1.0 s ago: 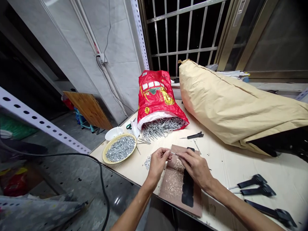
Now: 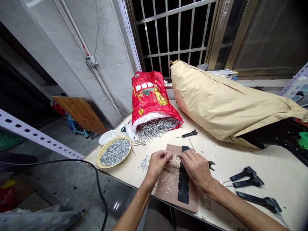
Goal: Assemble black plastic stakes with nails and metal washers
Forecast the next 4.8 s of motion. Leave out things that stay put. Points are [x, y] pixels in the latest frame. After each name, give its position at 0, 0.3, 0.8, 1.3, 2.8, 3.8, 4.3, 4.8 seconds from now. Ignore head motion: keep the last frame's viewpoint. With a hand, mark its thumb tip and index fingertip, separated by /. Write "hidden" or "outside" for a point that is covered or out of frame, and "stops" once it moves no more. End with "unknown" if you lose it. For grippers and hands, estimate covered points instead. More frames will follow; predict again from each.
black plastic stake with nail: [193, 160] [195, 161] [194, 162] [195, 160] [198, 167] [206, 155] [217, 161] [230, 167]
small metal washer: [173, 154] [174, 155] [174, 155] [174, 156] [177, 159] hidden hidden hidden
left hand: [174, 154]/[173, 155] [174, 155]/[173, 158] [174, 155]/[174, 159] [174, 155]/[174, 160] [178, 158]/[175, 163] [169, 158]/[170, 154] stops
right hand: [182, 157]/[181, 158] [182, 158]/[181, 158] [180, 158]/[181, 159] [181, 159]/[181, 161] [182, 162]/[181, 164] [191, 162]/[191, 167] unknown

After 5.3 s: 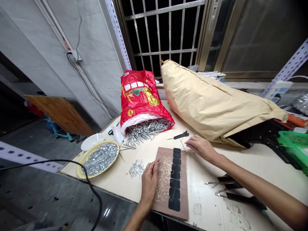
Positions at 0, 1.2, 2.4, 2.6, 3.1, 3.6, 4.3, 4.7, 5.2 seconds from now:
black plastic stake with nail: [180, 135] [206, 159] [199, 174] [197, 173] [195, 172] stops
left hand: [158, 165]/[160, 160] [144, 158]/[145, 160] [176, 162]/[174, 160] [175, 162]/[173, 163] [173, 163]/[171, 163] [173, 164]/[171, 167] stops
right hand: [189, 146]/[187, 147] [198, 156]/[194, 152] [185, 168]/[183, 167] [184, 167]/[183, 167] [181, 168]/[179, 167] stops

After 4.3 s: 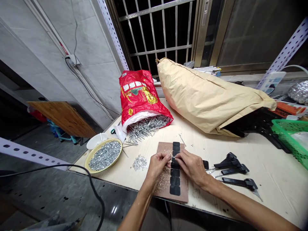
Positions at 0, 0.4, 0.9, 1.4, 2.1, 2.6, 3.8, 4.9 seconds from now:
black plastic stake with nail: [192, 161] [192, 160] [191, 161] [191, 162] [190, 163] [194, 148] [194, 150] [193, 157]
left hand: [172, 155]/[171, 158] [172, 155]/[171, 158] [172, 155]/[169, 158] [172, 155]/[170, 157] [172, 156]/[171, 159] [162, 155]/[162, 151] [162, 156]/[162, 151] [179, 155]/[180, 158]
right hand: [177, 159]/[177, 160] [177, 158]/[178, 160] [177, 158]/[177, 160] [176, 159]/[176, 159] [176, 159]/[175, 160] [180, 147]/[182, 149] [182, 155]/[182, 157] [184, 157]/[186, 160]

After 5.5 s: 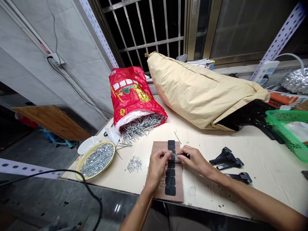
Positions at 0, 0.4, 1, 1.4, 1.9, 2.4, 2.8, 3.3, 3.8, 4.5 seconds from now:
right hand: [179, 156]/[178, 158] [178, 155]/[177, 157] [178, 155]/[175, 154] [178, 156]/[176, 155] [177, 156]/[176, 157] [177, 155]/[174, 156] [176, 156]/[174, 157] [175, 156]/[174, 157] [174, 157]/[172, 152] [174, 154]/[175, 155]

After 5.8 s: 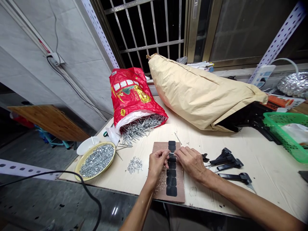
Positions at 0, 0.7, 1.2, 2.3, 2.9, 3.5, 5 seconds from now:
black plastic stake with nail: [191, 156] [190, 158] [190, 155] [193, 167] [185, 163] [184, 160] [185, 160]
small metal washer: hidden hidden hidden hidden [139, 155] [162, 152] [166, 153]
left hand: [170, 150]/[170, 155] [169, 150]/[169, 155] [170, 150]/[169, 156] [128, 163]/[131, 165] [140, 155]/[143, 156] [162, 152]/[163, 153] [166, 152]/[166, 152]
right hand: [176, 155]/[177, 156] [175, 155]/[175, 156] [176, 155]/[176, 156] [184, 164]/[183, 160] [174, 160]/[171, 159] [170, 156]/[167, 153] [173, 154]/[172, 156]

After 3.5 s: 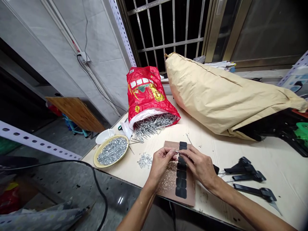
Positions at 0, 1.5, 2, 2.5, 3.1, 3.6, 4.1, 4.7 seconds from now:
black plastic stake with nail: [197, 162] [198, 162] [197, 160] [205, 154] [203, 164] [203, 152] [205, 156] [213, 162]
right hand: [183, 156]/[179, 153] [185, 154]/[183, 156] [185, 154]/[184, 156] [190, 147]/[191, 149] [190, 160]/[189, 163] [189, 153]/[188, 157] [191, 157]/[191, 159] [197, 160]/[196, 163]

